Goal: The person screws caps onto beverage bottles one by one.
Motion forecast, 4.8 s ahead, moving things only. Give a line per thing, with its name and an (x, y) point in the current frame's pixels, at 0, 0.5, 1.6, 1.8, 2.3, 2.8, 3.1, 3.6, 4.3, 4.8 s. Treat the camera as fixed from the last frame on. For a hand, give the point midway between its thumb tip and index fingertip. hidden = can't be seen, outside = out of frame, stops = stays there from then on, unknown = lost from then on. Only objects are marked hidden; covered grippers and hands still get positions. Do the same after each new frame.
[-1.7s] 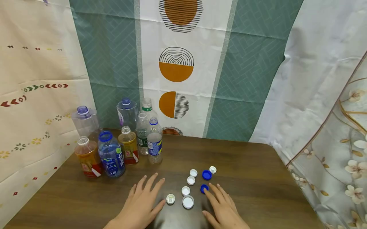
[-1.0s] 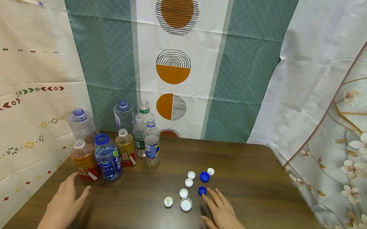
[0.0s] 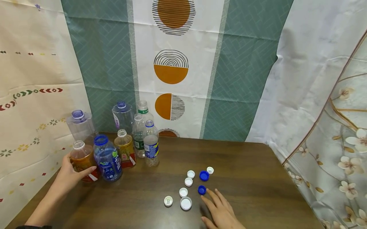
tea bottle with amber and red label: (85, 162) (84, 162) (91, 175) (101, 179) (129, 178) (150, 171) (158, 167) (160, 167) stops
left hand: (81, 159) (85, 158) (88, 171) (99, 175) (128, 173) (149, 166) (157, 162) (160, 162) stops
right hand: (200, 208) (199, 208) (197, 209) (197, 208) (195, 210) (196, 209) (196, 209) (196, 209) (195, 205) (200, 181)

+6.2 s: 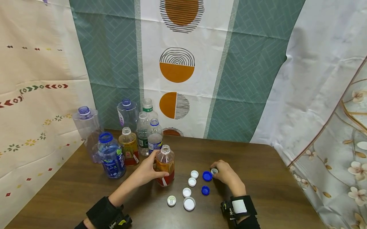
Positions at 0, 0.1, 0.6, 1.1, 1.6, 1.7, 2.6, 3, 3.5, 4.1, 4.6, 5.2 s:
small white bottle cap: (214, 172) (214, 171) (215, 170) (215, 165) (210, 162) (210, 161) (178, 151) (174, 146) (167, 146) stops
right hand: (211, 172) (211, 173) (213, 171) (213, 166) (208, 163) (207, 162) (174, 153) (169, 148) (165, 148) (164, 149) (163, 149) (158, 147)

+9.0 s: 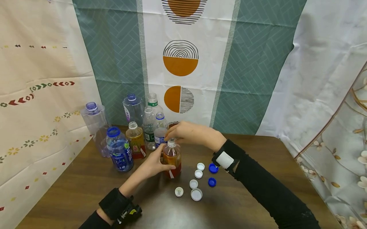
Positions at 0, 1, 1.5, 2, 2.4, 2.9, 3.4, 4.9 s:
right hand: (168, 143) (166, 143) (168, 145) (167, 144) (169, 145) (169, 143) (169, 144) (202, 168)

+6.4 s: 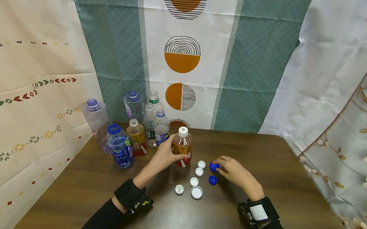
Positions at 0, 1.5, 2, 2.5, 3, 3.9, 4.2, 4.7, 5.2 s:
tea bottle with amber and red label: (183, 148) (193, 120) stops
small white bottle cap: (183, 131) (195, 105) stops
left hand: (183, 146) (192, 117) (192, 118) (191, 115) (197, 134) (137, 165) (120, 164) (110, 150) (115, 146)

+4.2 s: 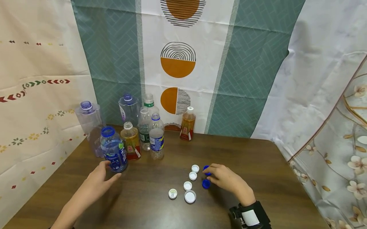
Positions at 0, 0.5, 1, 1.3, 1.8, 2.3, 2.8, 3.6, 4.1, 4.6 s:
blue wide-mouth bottle: (114, 151) (113, 150) (113, 150) (114, 150) (120, 153) (139, 157) (152, 157) (170, 155) stops
left hand: (113, 167) (104, 153) (108, 149) (109, 149) (116, 152) (136, 156) (150, 157) (168, 153) stops

